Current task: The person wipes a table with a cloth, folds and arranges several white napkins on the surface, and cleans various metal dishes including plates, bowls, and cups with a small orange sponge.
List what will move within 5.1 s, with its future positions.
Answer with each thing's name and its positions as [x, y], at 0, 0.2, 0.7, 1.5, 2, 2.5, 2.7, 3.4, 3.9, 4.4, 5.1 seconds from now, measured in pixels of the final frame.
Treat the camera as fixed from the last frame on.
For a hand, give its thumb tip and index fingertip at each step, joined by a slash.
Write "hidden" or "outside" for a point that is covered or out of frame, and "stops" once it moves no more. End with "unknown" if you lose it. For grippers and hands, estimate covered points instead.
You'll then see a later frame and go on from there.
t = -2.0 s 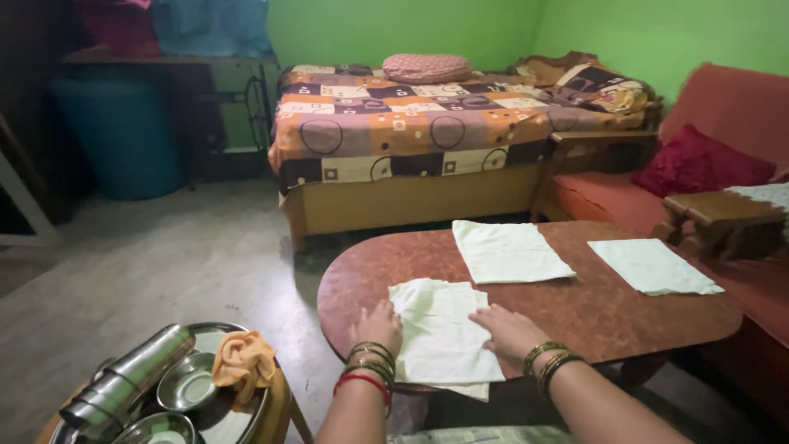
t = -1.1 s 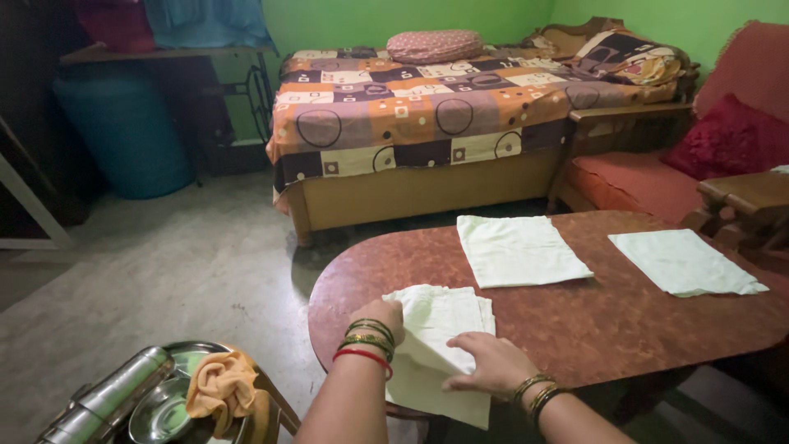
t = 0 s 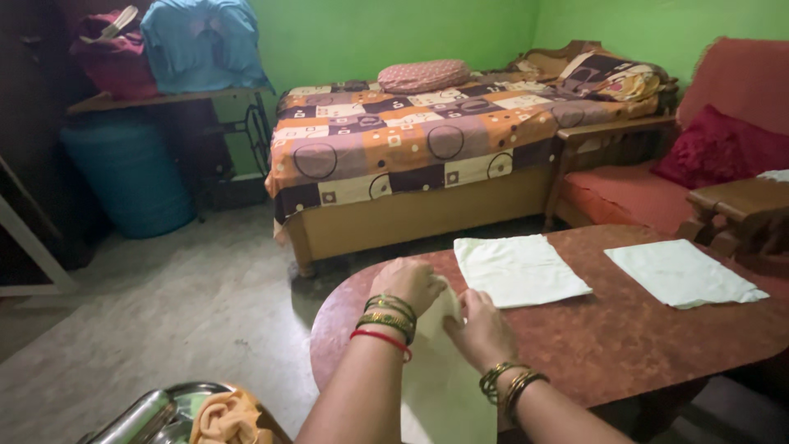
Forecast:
white napkin: [441, 376] [474, 313] [582, 234] [613, 282] [599, 321] [560, 297] [565, 273] [565, 273] [622, 308] [626, 316] [623, 321]
white napkin: [518, 270] [518, 270] [518, 270] [518, 270] [518, 270] [518, 270] [524, 264] [493, 268] stops
left hand: [439, 281]/[428, 282] [475, 248]/[460, 245] [525, 202]/[509, 182] [567, 339]/[560, 339] [532, 356]/[521, 327] [522, 348]/[497, 320] [530, 350]/[504, 319] [528, 350]/[514, 320] [535, 340]/[512, 311] [532, 352]/[508, 317] [531, 357]/[504, 321]
right hand: [441, 318]/[460, 308] [458, 280]/[481, 261] [592, 220]/[585, 215] [651, 326]/[648, 319] [608, 354]/[600, 338] [562, 300]/[572, 301] [510, 279]/[513, 264] [460, 292]/[465, 270] [576, 331]/[592, 305] [601, 297]/[611, 282] [619, 275]/[643, 272]

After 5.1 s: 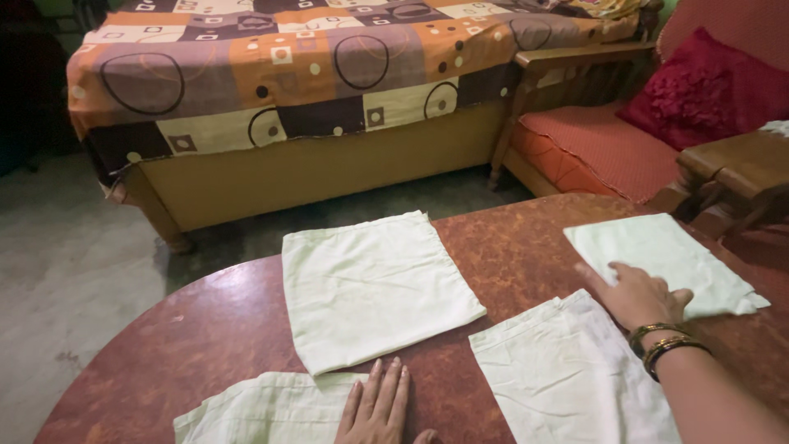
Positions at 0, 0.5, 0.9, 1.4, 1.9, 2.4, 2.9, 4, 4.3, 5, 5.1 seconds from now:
white napkin: [261, 413] [261, 413] [261, 413] [261, 413] [261, 413] [261, 413] [261, 413] [261, 413] [261, 413] outside outside
white napkin: [663, 261] [662, 261] [644, 254] [635, 256] stops
left hand: [435, 431]/[397, 371] [397, 402]/[400, 372] [436, 431]/[400, 370] [436, 422]/[406, 360] [437, 434]/[404, 368] [444, 428]/[411, 364] [439, 431]/[405, 369] [444, 420]/[402, 354] outside/[355, 408] outside outside
right hand: [578, 281]/[610, 272] [599, 272]/[609, 255] [584, 267]/[605, 250] [470, 312]/[475, 271] [406, 355]/[406, 312] [463, 352]/[476, 308] [498, 364]/[514, 328] [504, 369]/[520, 327] [502, 389]/[505, 348] outside outside

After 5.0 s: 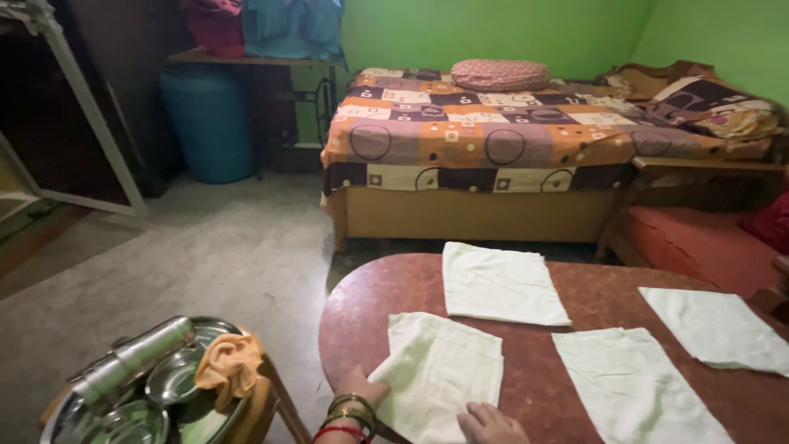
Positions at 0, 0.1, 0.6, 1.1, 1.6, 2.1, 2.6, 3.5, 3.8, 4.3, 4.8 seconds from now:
white napkin: [438, 372] [439, 371] [403, 305] [404, 328] [403, 344] stops
left hand: [385, 388]/[368, 376] [390, 367]/[366, 348] [357, 249]/[353, 239] [358, 366]/[356, 346] [371, 346]/[347, 335] [430, 356]/[412, 321] [429, 352]/[409, 317] [429, 346]/[410, 312] [423, 360]/[409, 329] [419, 361]/[406, 332] [423, 353]/[409, 319]
right hand: outside [469, 437]/[466, 424] [464, 243]/[457, 243] [477, 352]/[468, 345] [456, 362]/[455, 352] [496, 303]/[511, 285] [494, 312]/[512, 291] [560, 360]/[577, 352] [587, 372]/[600, 357] [607, 379]/[633, 371] [605, 374]/[636, 370]

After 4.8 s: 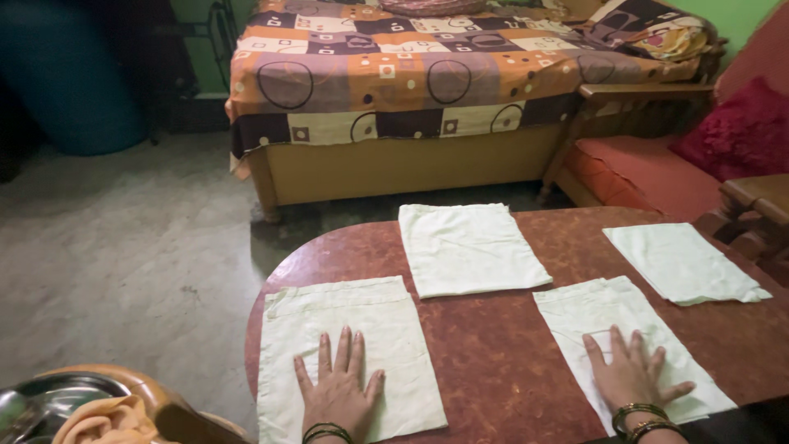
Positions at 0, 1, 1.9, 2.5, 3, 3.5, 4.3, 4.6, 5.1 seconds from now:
white napkin: [349, 360] [349, 360] [253, 245] [376, 245] [466, 180] [465, 257] [466, 237] stops
white napkin: [470, 249] [470, 249] [412, 290] [338, 318] stops
left hand: [380, 370]/[356, 331] [370, 369]/[351, 335] [255, 226]/[207, 185] [355, 197]/[336, 156] [413, 167]/[413, 121] [411, 291]/[407, 265] [419, 299]/[391, 267] stops
right hand: [588, 339]/[617, 327] [538, 327]/[551, 300] [377, 367]/[364, 334] [433, 305]/[376, 298] [498, 185]/[495, 174] [504, 279]/[525, 265] [448, 256]/[466, 236] [448, 253]/[465, 233] [447, 260]/[470, 236]

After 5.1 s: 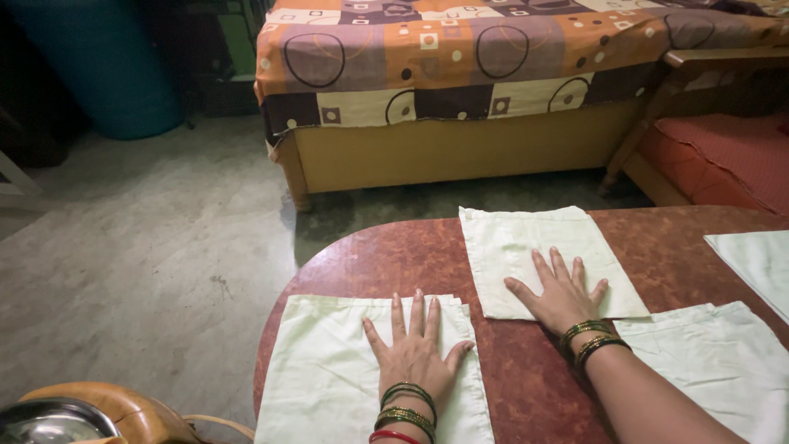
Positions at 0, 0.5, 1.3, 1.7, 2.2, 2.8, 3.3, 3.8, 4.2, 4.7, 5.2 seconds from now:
left hand: [470, 342]/[433, 294] [472, 342]/[434, 294] [471, 346]/[434, 299] [469, 344]/[432, 299] [468, 345]/[431, 301] [469, 345]/[432, 302] [468, 346]/[432, 302] [465, 351]/[424, 305] [431, 343]/[375, 288] outside outside
right hand: [506, 285]/[536, 252] [500, 280]/[532, 247] [501, 280]/[533, 249] [677, 342]/[704, 322] [735, 360]/[759, 356] [695, 372]/[742, 356] [667, 387]/[721, 362] [665, 390]/[721, 365] [664, 390]/[688, 349] [559, 330]/[577, 285] outside

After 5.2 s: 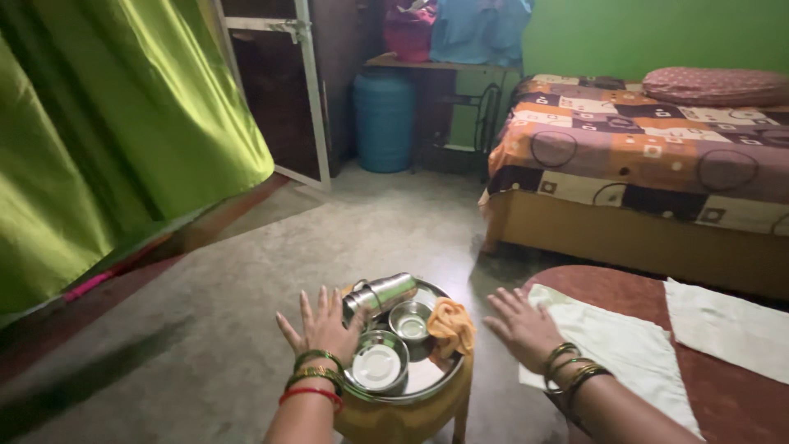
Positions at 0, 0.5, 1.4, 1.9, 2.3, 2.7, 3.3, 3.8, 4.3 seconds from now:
stack of steel tumblers: [380, 295] [381, 297] [386, 290] [395, 277] [384, 272] [374, 283] [387, 296] [385, 297] [380, 297]
left hand: [366, 308]/[333, 290] [363, 315]/[337, 307] [389, 289]/[348, 279] [394, 278]/[359, 255] [395, 279]/[387, 239] [387, 287]/[368, 256] [365, 302]/[352, 282] [369, 312]/[343, 286] [324, 279]/[312, 280]
right hand: [489, 324]/[493, 297] [433, 345]/[431, 326] [437, 337]/[441, 321] [436, 340]/[444, 319] [456, 339]/[451, 327] [452, 345]/[450, 330] [450, 340]/[448, 327] [449, 339]/[447, 332] [470, 326]/[463, 317]

